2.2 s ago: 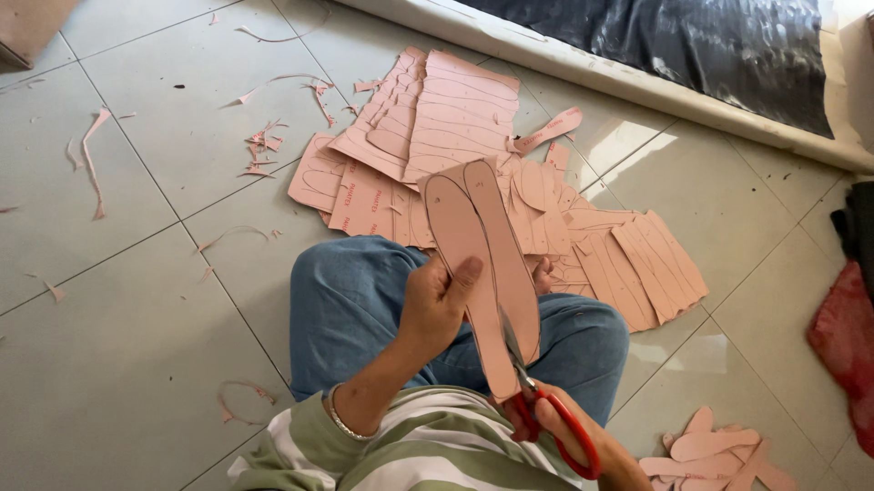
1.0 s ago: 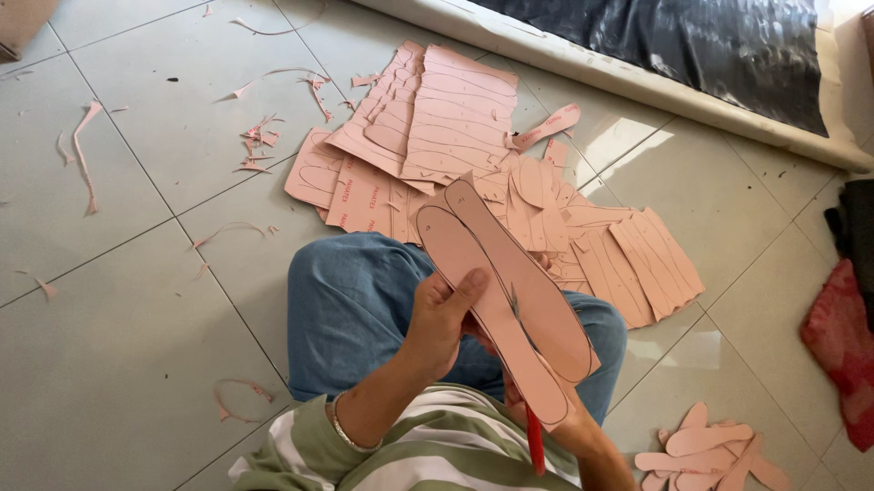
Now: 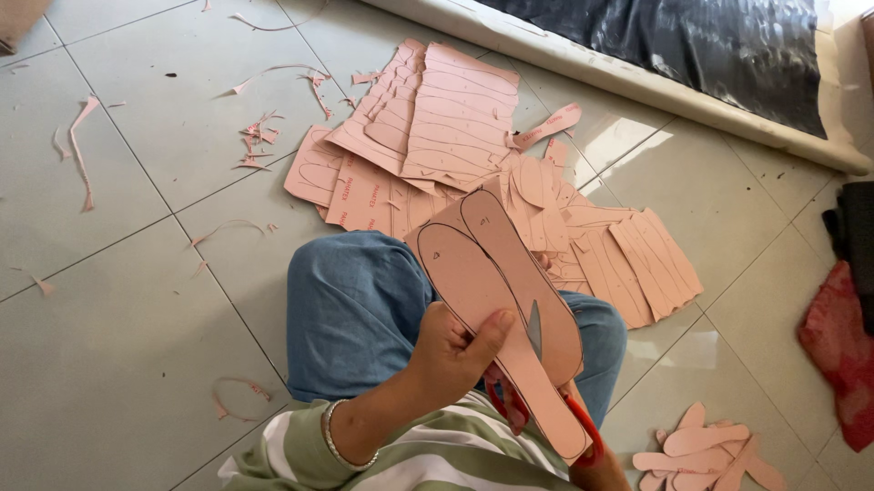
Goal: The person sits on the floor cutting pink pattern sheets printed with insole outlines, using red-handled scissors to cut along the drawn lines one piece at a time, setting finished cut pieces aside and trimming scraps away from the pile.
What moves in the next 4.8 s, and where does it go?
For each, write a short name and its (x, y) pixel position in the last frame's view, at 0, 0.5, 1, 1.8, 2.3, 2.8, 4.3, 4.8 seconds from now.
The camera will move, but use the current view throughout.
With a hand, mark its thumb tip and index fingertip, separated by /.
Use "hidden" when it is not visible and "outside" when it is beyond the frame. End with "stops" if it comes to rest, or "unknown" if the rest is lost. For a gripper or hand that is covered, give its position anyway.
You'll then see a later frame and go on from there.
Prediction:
red-handled scissors: (563, 391) (541, 352) (536, 348) (540, 352) (580, 415) (613, 348) (541, 372) (541, 378)
pink insole pattern piece: (500, 308) (504, 316) (504, 318) (506, 320) (499, 315) (420, 242) (504, 292) (498, 297)
left hand: (509, 316)/(513, 341) (513, 328)/(515, 356) (511, 329)/(516, 353) (507, 322)/(520, 321) (502, 317)/(511, 330) (428, 245)/(425, 281) (504, 294)/(499, 312) (504, 304)/(509, 310)
right hand: (533, 371)/(505, 359) (533, 367)/(508, 353) (538, 363)/(509, 348) (541, 363)/(505, 343) (545, 369)/(507, 354) (632, 370)/(571, 355) (568, 409)/(516, 385) (567, 410)/(514, 393)

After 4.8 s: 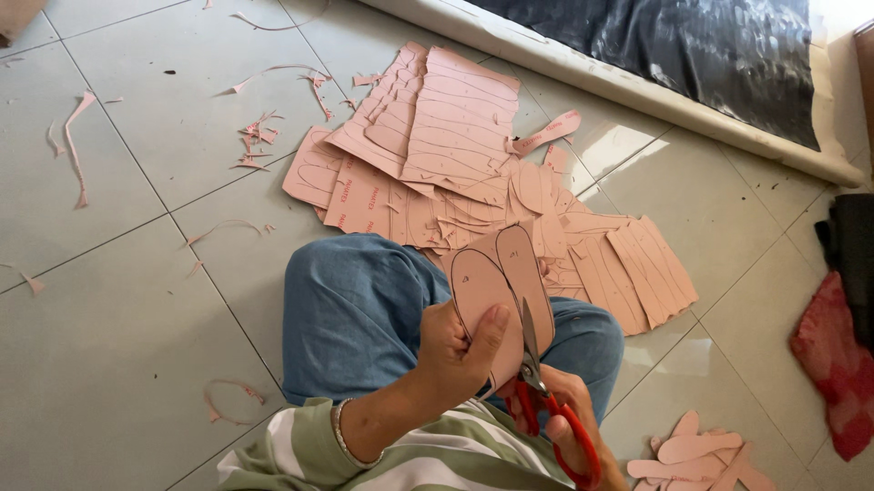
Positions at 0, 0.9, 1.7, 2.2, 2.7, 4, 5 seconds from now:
red-handled scissors: (538, 385) (534, 384) (537, 383) (539, 381) (538, 378) (529, 365) (550, 335)
pink insole pattern piece: (497, 303) (500, 307) (508, 318) (511, 338) (512, 346) (498, 351) (485, 345)
left hand: (503, 310)/(508, 316) (503, 305)/(503, 305) (513, 317)/(512, 318) (518, 325)/(515, 327) (519, 329)/(517, 331) (507, 331)/(505, 338) (505, 316)/(505, 294)
right hand: (564, 418)/(510, 399) (554, 421)/(515, 403) (557, 416)/(516, 403) (553, 403)/(509, 390) (548, 394)/(507, 381) (537, 372)/(506, 394) (564, 363)/(518, 346)

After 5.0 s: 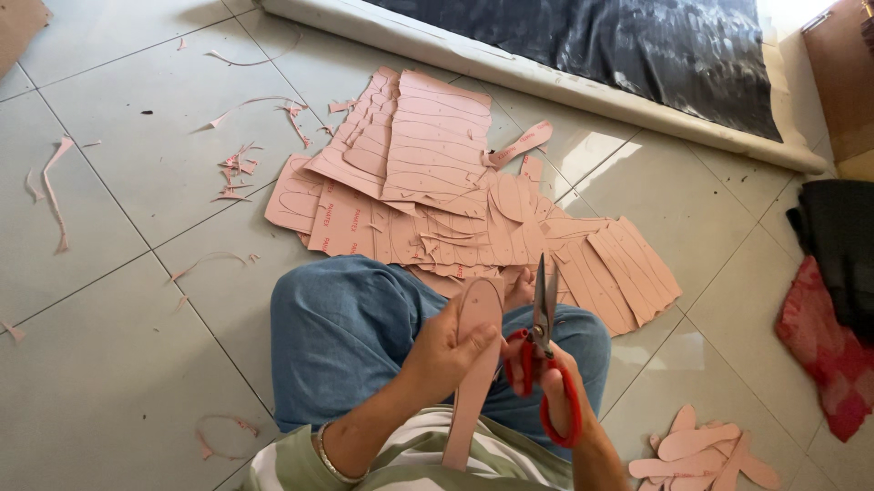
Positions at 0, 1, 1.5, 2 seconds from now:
red-handled scissors: (541, 342) (521, 368) (523, 363) (531, 363)
left hand: (494, 327)/(493, 305) (501, 318)/(509, 292) (502, 328)/(505, 316) (503, 331)/(504, 314)
right hand: (556, 369)/(511, 356) (542, 399)/(505, 385) (544, 396)/(507, 386) (556, 392)/(513, 388)

